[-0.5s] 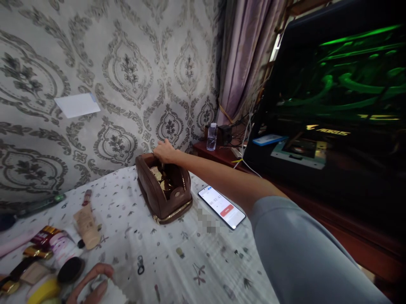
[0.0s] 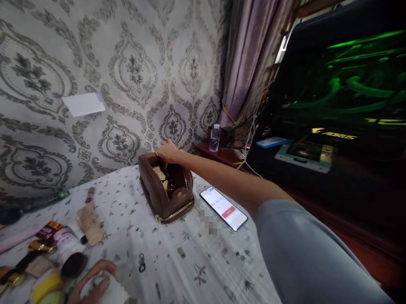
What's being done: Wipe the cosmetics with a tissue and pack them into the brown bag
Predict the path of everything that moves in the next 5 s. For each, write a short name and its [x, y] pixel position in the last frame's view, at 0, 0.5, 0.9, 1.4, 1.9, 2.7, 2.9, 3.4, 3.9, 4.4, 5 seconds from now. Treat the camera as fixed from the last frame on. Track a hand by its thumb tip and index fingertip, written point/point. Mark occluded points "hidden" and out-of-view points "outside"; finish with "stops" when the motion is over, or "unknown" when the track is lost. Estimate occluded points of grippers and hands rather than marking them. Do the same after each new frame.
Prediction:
white tissue: hidden outside [94, 302] hidden hidden [102, 264] [121, 268] [114, 295] outside outside outside
slim white tube with black cap: [76, 228] [76, 228] [76, 228] [76, 228] [88, 232] [110, 239] [117, 241] [118, 255] [124, 260] [127, 237] [114, 258]
right hand: [163, 156]/[161, 156] [147, 163]/[149, 165] [103, 254]/[104, 263] [105, 272]/[110, 280] [107, 273]/[110, 281] [90, 301]/[102, 295] [100, 303]/outside [114, 261]/[121, 264] [115, 261]/[125, 263] [111, 265]/[121, 259] [107, 286]/[116, 282]

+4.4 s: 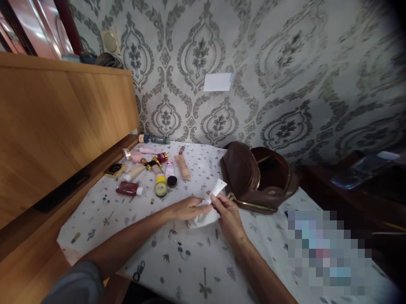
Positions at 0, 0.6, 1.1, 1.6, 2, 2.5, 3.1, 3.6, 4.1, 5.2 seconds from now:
white tissue: [203, 216] [195, 214] [187, 200] [182, 196] [183, 193] [200, 209] [201, 218] [203, 223] stops
slim white tube with black cap: [217, 189] [199, 194] [195, 199] [195, 202] [193, 196] [196, 188] [211, 204] [255, 195] [286, 156] hidden
left hand: [214, 208]/[202, 215] [210, 202]/[201, 185] [192, 184]/[194, 183] [190, 180]/[189, 180] [182, 169]/[186, 177] [205, 194]/[201, 192] [215, 213]/[211, 214] [216, 218]/[213, 218] [213, 216]/[210, 218] [213, 215]/[209, 219]
right hand: [212, 195]/[210, 198] [200, 203]/[202, 207] [195, 204]/[195, 209] [198, 203]/[198, 209] [196, 204]/[198, 208] [199, 207]/[201, 210] [217, 197]/[216, 200] [280, 187]/[276, 195] [313, 148]/[305, 151] unknown

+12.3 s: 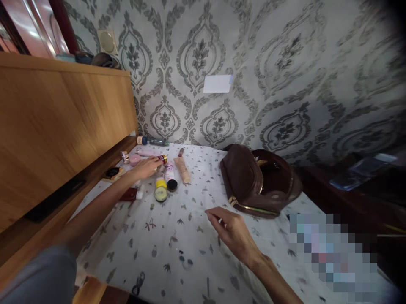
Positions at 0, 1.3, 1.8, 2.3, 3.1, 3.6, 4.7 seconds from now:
white tissue: [138, 183] [181, 223] [190, 212] [203, 211] [199, 215] [206, 236] [207, 238]
foundation bottle with black square cap: hidden [202, 233] [204, 222] [211, 227] [205, 217] [213, 212] [215, 215]
left hand: [157, 169]/[164, 165] [204, 204]/[194, 214] [186, 190]/[191, 194] [199, 208]/[205, 203] [197, 209]/[205, 207] [206, 231]/[216, 233] [207, 235]/[218, 235]
right hand: [209, 214]/[204, 219] [203, 237]/[195, 223] [203, 224]/[198, 215] [204, 224]/[204, 222] [207, 218]/[201, 211] [217, 212]/[211, 214] [220, 211]/[213, 215]

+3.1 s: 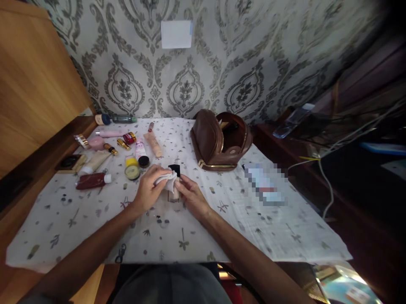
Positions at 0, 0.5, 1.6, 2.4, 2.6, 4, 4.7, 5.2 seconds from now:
white tissue: [168, 182] [176, 197] [177, 198] [162, 176] [177, 192] [183, 204] [166, 180] [181, 198]
foundation bottle with black square cap: [174, 182] [181, 175] [183, 178] [177, 188] [180, 179] [187, 177] [178, 188] [187, 178]
left hand: [166, 177]/[173, 173] [176, 193]/[184, 192] [177, 195]/[186, 193] [164, 177]/[166, 171] [176, 193]/[182, 189] [182, 202]/[190, 201] [167, 179]/[169, 174] [179, 198]/[187, 195]
right hand: [174, 182]/[171, 177] [183, 175]/[180, 178] [187, 173]/[183, 178] [177, 181]/[174, 179] [182, 176]/[181, 179] [189, 170]/[185, 175] [179, 179]/[176, 178] [189, 169]/[184, 174]

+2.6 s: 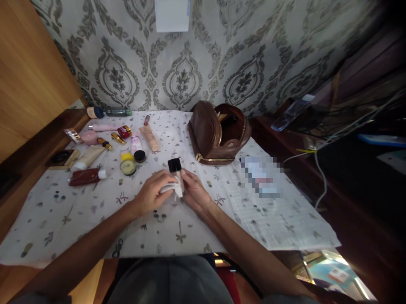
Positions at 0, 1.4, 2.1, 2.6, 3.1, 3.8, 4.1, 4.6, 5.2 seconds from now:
white tissue: [173, 187] [180, 198] [163, 175] [178, 192] [160, 178] [173, 181] [179, 189] [174, 190] [169, 190]
foundation bottle with black square cap: [176, 174] [184, 171] [174, 183] [184, 172] [172, 187] [178, 175] [190, 169] [190, 171] [182, 172]
left hand: [173, 187]/[178, 184] [179, 196]/[187, 196] [163, 174]/[165, 169] [176, 192]/[184, 190] [163, 172]/[161, 172] [170, 178]/[171, 179] [178, 188]/[176, 193] [183, 186]/[178, 179] [175, 177]/[171, 178]
right hand: [179, 170]/[178, 173] [186, 164]/[182, 170] [175, 174]/[172, 172] [186, 163]/[180, 168] [169, 189]/[162, 178] [182, 167]/[179, 169] [196, 160]/[187, 163] [191, 173]/[193, 166] [179, 175]/[184, 168]

